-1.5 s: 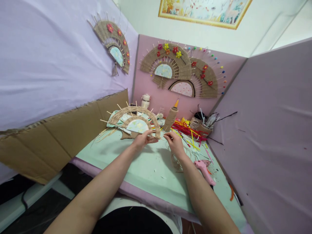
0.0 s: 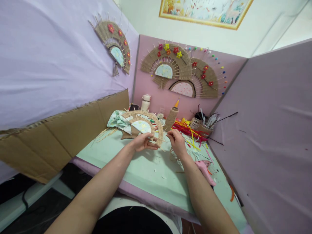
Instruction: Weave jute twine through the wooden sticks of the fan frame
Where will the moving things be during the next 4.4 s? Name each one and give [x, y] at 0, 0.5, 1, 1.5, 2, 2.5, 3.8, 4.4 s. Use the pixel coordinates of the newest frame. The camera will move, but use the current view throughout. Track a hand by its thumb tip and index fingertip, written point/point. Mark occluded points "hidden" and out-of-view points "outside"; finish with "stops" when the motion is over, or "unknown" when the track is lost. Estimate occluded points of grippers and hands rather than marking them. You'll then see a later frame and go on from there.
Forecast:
partly woven fan frame: [142, 125] [144, 126] [149, 128] [151, 129] [151, 130] [151, 130] stops
loose bundle of jute twine: [175, 155] [174, 155] [175, 156] [171, 156] [170, 154] [172, 149] [174, 150] [176, 152]
left hand: [154, 136]/[157, 133] [151, 136]/[154, 136] [149, 136]/[154, 135] [149, 137]/[157, 136] [149, 139]/[158, 137] [151, 140]/[158, 140] [151, 139]/[157, 135] [149, 140]/[157, 138]
right hand: [168, 134]/[167, 135] [167, 136]/[165, 137] [168, 138]/[167, 142] [165, 139]/[166, 142] [164, 137]/[164, 140] [173, 132]/[172, 133] [171, 133]/[171, 133] [171, 134]/[171, 137]

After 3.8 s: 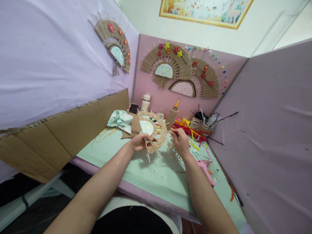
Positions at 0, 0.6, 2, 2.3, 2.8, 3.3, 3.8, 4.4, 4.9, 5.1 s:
loose bundle of jute twine: [174, 150] [176, 152] [179, 156] [179, 156] [177, 160] [178, 160] [175, 156] stops
left hand: [151, 139]/[157, 135] [149, 140]/[157, 137] [147, 137]/[155, 134] [149, 140]/[158, 137] [151, 143]/[160, 141] [150, 142]/[160, 139] [153, 134]/[159, 134] [149, 132]/[156, 133] stops
right hand: [172, 132]/[171, 133] [171, 134]/[171, 137] [169, 147]/[168, 136] [182, 128]/[180, 122] [174, 133]/[170, 135] [171, 137]/[170, 138] stops

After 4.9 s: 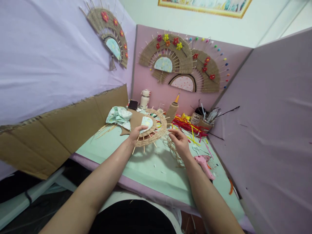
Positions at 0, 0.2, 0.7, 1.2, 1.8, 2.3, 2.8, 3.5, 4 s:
partly woven fan frame: [152, 127] [152, 127] [153, 127] [154, 129] [155, 131] [161, 127] [159, 128] [156, 126] [155, 125]
left hand: [148, 128]/[155, 128] [148, 127]/[155, 128] [148, 128]/[155, 129] [148, 130]/[156, 132] [150, 131]/[157, 131] [148, 130]/[155, 119] [157, 133]/[156, 123] [151, 130]/[150, 126] [150, 127]/[150, 126]
right hand: [170, 134]/[168, 131] [169, 134]/[168, 131] [169, 135]/[168, 134] [172, 133]/[173, 134] [173, 132]/[171, 130] [180, 129]/[178, 127] [180, 130]/[177, 128] stops

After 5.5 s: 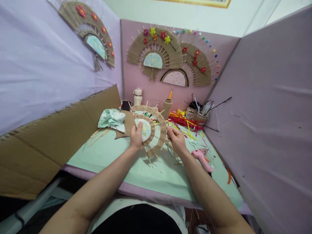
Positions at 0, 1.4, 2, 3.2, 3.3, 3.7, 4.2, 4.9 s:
partly woven fan frame: [149, 129] [153, 131] [151, 130] [154, 133] [154, 133] [155, 133] [154, 132] [150, 126]
loose bundle of jute twine: [173, 149] [169, 142] [164, 139] [173, 151] [173, 151] [175, 151] [174, 151] [169, 144]
left hand: [142, 122]/[143, 122] [157, 130]/[157, 129] [155, 130]/[156, 129] [156, 132]/[159, 132] [156, 132]/[159, 131] [157, 133]/[160, 133] [157, 131]/[159, 131] [154, 126]/[154, 126]
right hand: [168, 129]/[164, 129] [168, 129]/[167, 133] [165, 129]/[165, 132] [170, 132]/[171, 133] [172, 131]/[174, 133] [173, 130]/[175, 132] [176, 130]/[176, 132] [170, 129]/[168, 131]

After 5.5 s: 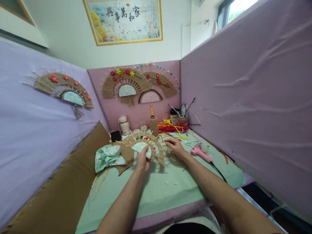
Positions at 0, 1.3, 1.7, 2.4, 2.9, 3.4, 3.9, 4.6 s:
partly woven fan frame: [145, 146] [145, 145] [147, 145] [143, 143] [140, 143] stops
left hand: [149, 146]/[149, 144] [151, 146]/[152, 143] [157, 149]/[159, 147] [155, 146]/[155, 146] [151, 145]/[152, 144] [151, 145]/[152, 144] [151, 145]/[153, 145] [148, 145]/[150, 144]

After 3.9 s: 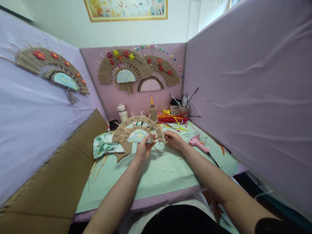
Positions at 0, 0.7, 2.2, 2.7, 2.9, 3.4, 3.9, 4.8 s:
right hand: [165, 132]/[164, 135] [166, 131]/[164, 132] [160, 138]/[158, 139] [160, 138]/[161, 140] [160, 138]/[161, 140] [161, 138]/[163, 139] [161, 142]/[163, 144] [161, 141]/[162, 141]

